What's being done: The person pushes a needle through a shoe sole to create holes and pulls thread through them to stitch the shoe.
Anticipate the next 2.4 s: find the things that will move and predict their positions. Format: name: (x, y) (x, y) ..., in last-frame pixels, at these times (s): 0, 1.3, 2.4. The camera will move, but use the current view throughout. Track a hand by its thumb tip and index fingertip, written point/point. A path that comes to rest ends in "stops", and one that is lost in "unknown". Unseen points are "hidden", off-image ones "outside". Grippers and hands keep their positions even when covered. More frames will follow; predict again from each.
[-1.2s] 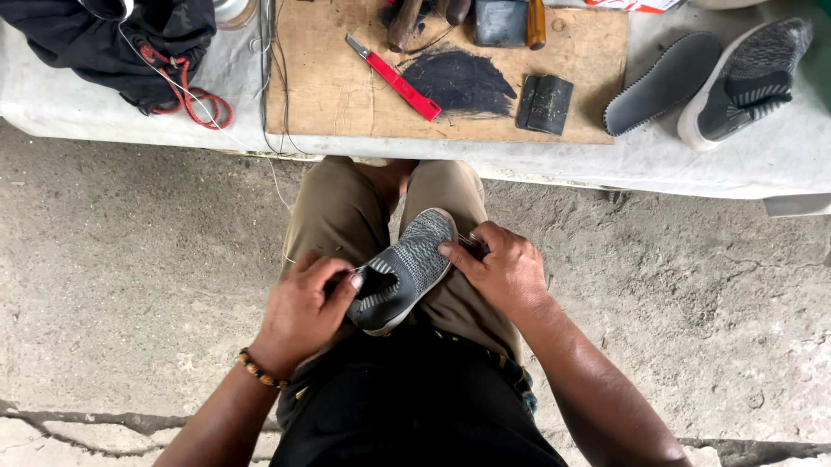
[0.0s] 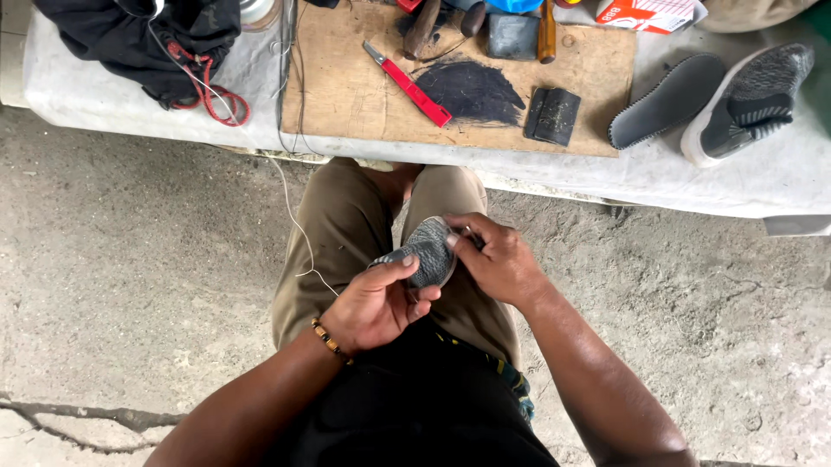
stitching awl needle: (470, 236) hidden (449, 255)
left hand: (418, 260)/(409, 273) (423, 261)/(418, 272) (426, 266)/(427, 276)
right hand: (449, 235)/(446, 215) (482, 264)/(464, 245) (447, 263)/(454, 261)

